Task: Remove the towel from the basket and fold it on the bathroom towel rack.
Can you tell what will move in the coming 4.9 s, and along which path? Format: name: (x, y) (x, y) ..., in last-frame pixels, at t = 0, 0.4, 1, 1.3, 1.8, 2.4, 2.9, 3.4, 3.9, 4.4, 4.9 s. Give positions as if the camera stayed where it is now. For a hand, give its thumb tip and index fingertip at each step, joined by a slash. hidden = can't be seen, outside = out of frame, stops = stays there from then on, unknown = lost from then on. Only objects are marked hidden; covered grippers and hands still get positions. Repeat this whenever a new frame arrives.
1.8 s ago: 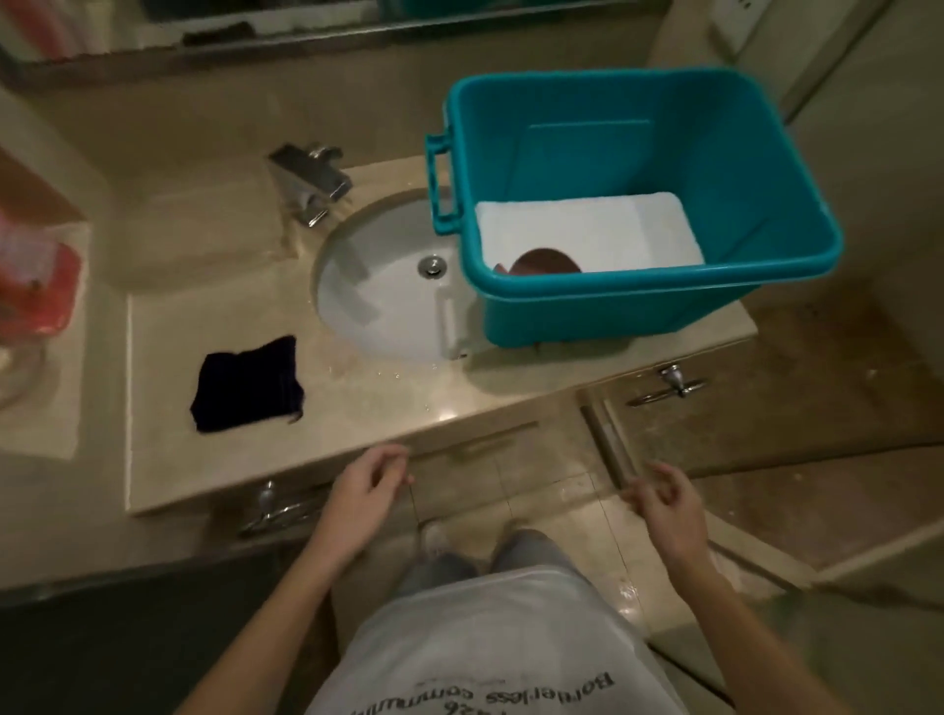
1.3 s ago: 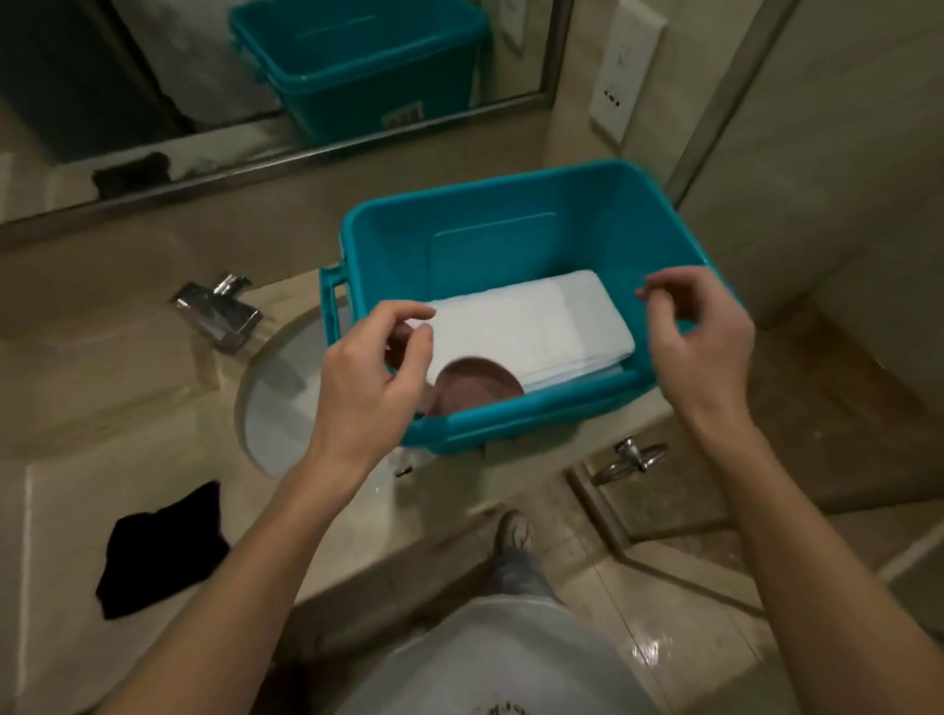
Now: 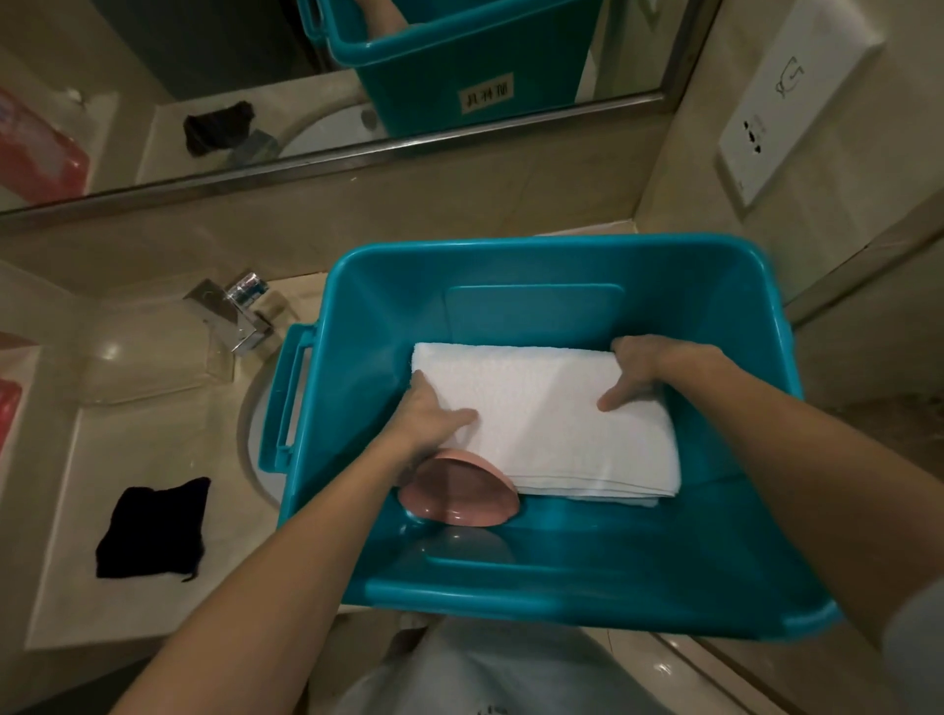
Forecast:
folded white towel: (543, 419) (545, 423) (541, 411) (546, 409) (545, 378) (519, 342) (450, 370) outside hidden hidden hidden
left hand: (476, 412)/(421, 378) (459, 388)/(424, 390) (477, 388)/(427, 385) (492, 395)/(461, 408) (448, 361)/(452, 361) (398, 316)/(351, 271) (279, 310)/(257, 226) (117, 595)/(231, 229) unknown
right hand: (600, 413)/(617, 374) (597, 420)/(620, 385) (604, 383)/(621, 375) (612, 376)/(636, 353) (645, 314)/(717, 309) (674, 296)/(722, 300) (715, 397)/(787, 381) unknown

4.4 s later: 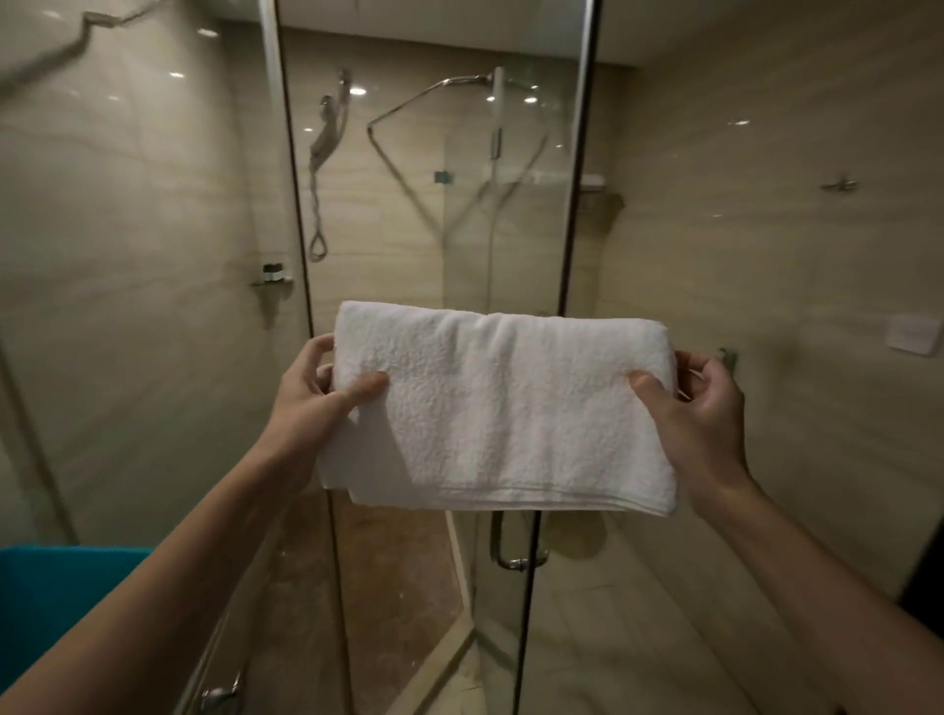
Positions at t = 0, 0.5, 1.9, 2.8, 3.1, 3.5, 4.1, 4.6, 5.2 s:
folded white towel: (501, 410) (672, 377) (769, 284) (693, 248) (661, 249) (615, 233) (588, 203) (587, 169) (578, 151)
left hand: (386, 380)/(362, 345) (555, 335)/(536, 300) (706, 268)/(688, 252) (664, 239)/(641, 229) (637, 240)/(615, 230) (589, 227)/(577, 217) (562, 196)/(554, 185) (561, 161)/(555, 149) (556, 141)/(546, 131)
right hand: (634, 369)/(666, 355) (839, 360)/(883, 348) (857, 261)/(877, 257) (735, 228)/(739, 225) (696, 231)/(699, 228) (648, 218)/(652, 216) (619, 191)/(624, 189) (616, 159)/(621, 155) (607, 143)/(609, 143)

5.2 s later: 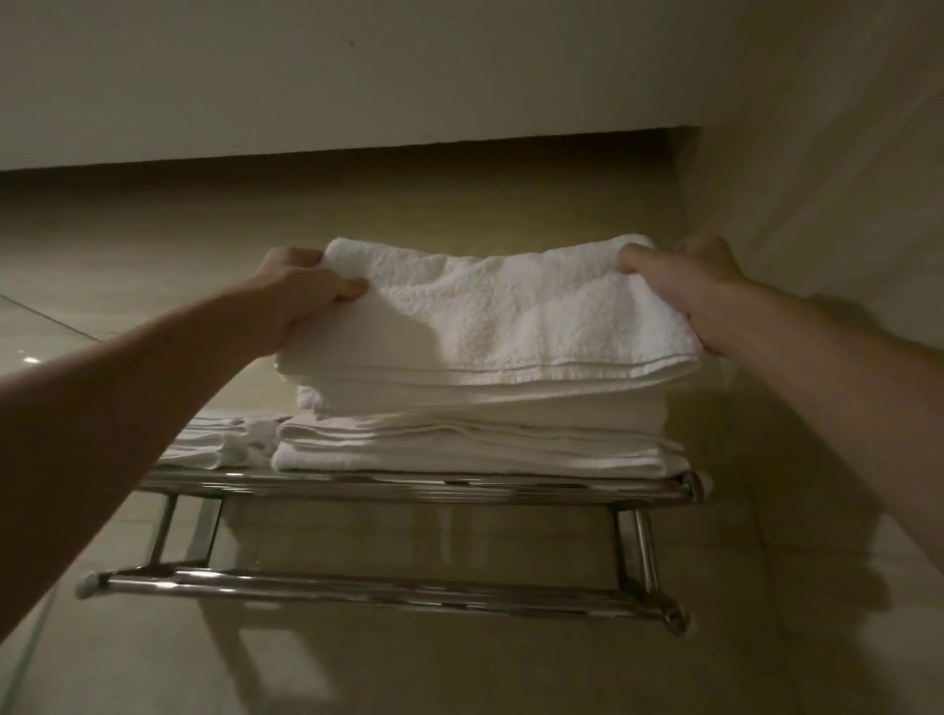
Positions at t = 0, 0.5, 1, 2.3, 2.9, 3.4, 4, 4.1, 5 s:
folded white towel: (490, 317) (488, 384) (477, 392) hidden hidden hidden hidden hidden hidden
left hand: (368, 279)/(340, 262) (362, 346)/(350, 354) (424, 392)/(419, 371) unknown
right hand: (615, 259)/(634, 268) (592, 361)/(611, 363) (527, 367)/(539, 369) unknown

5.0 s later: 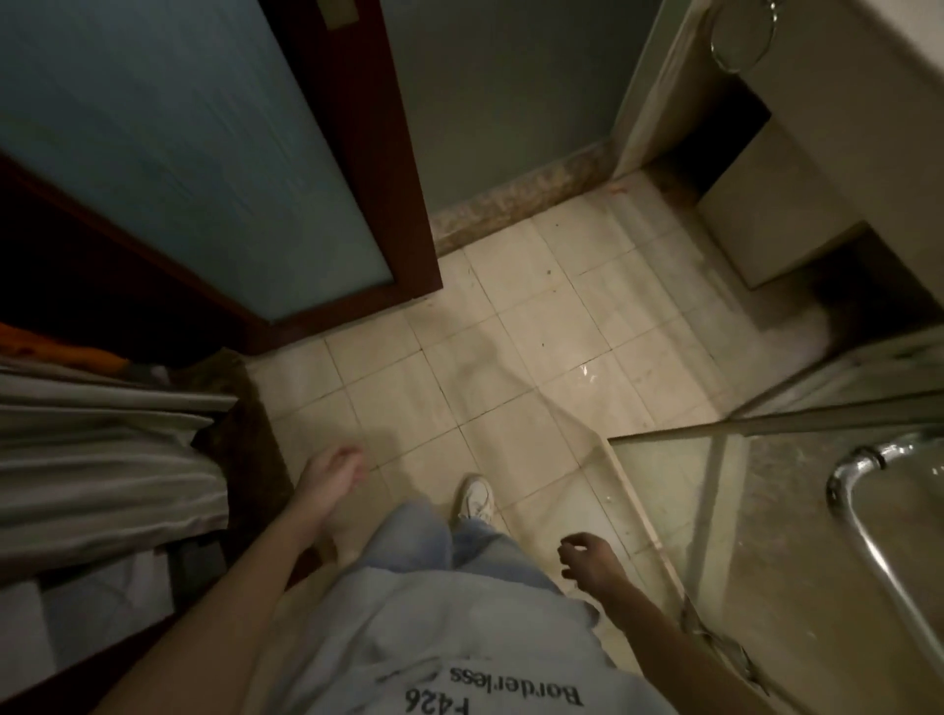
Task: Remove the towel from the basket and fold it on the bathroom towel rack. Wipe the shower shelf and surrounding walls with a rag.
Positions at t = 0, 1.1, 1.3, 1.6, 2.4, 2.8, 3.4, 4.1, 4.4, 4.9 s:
left hand: (354, 464)/(363, 460) (584, 76)/(586, 85) (649, 60)/(648, 70) (680, 72)/(678, 81) outside outside outside outside outside outside
right hand: (564, 556)/(564, 551) (644, 290)/(640, 299) (692, 254)/(686, 263) (824, 165)/(820, 171) outside outside outside outside outside outside

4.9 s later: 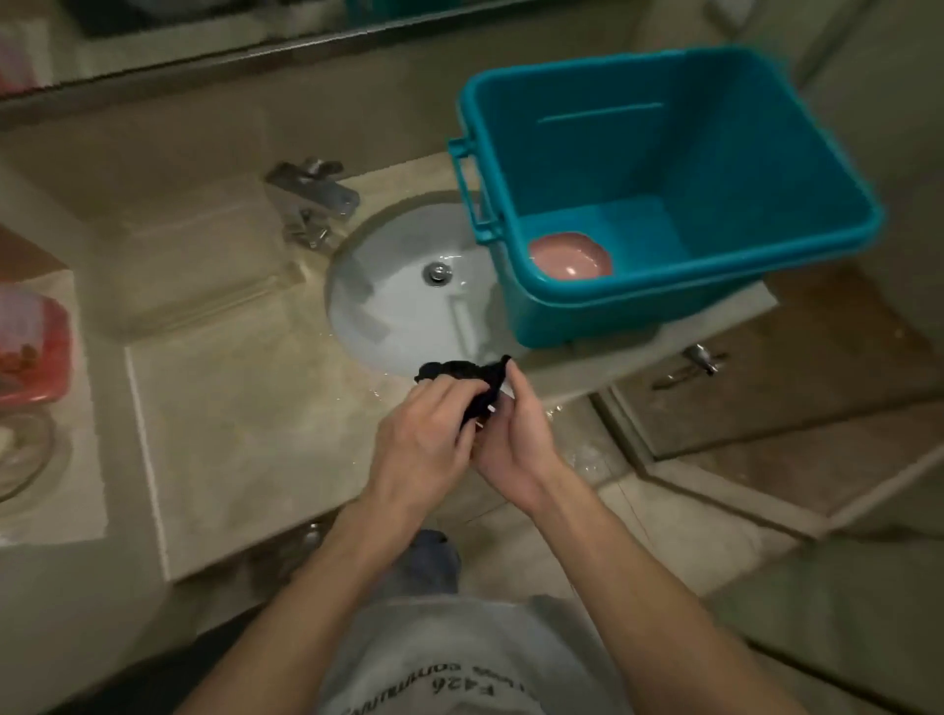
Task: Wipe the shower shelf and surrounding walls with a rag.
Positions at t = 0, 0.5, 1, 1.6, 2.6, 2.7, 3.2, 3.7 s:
dark purple rag: (469, 382) (846, 617) outside outside outside outside outside outside
left hand: (465, 429)/(481, 390) (892, 637)/(915, 632) outside outside outside outside outside outside
right hand: (508, 362)/(453, 377) outside/(886, 584) outside outside outside outside outside outside

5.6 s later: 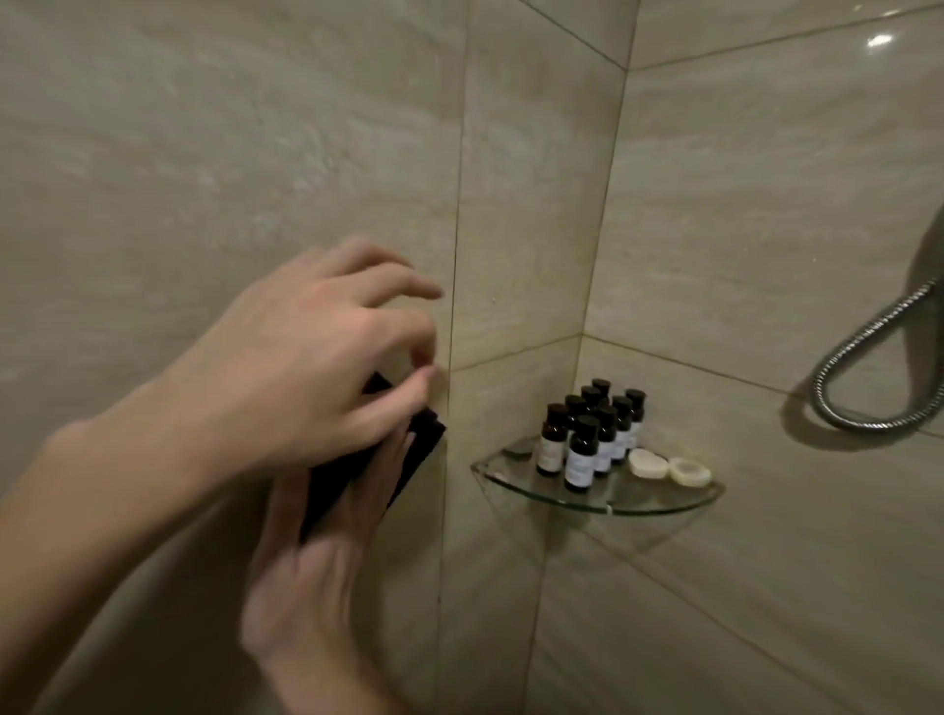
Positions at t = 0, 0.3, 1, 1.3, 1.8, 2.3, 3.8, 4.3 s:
dark purple rag: hidden (454, 335) (537, 248) (415, 365) (492, 362) (547, 360) (670, 516) hidden
left hand: (444, 377)/(427, 375) (406, 307)/(386, 284) (440, 254)/(434, 176) (440, 266)/(428, 199) (546, 301)/(544, 274) (456, 300)/(478, 257) (506, 531)/(513, 447) (516, 556)/(515, 446)

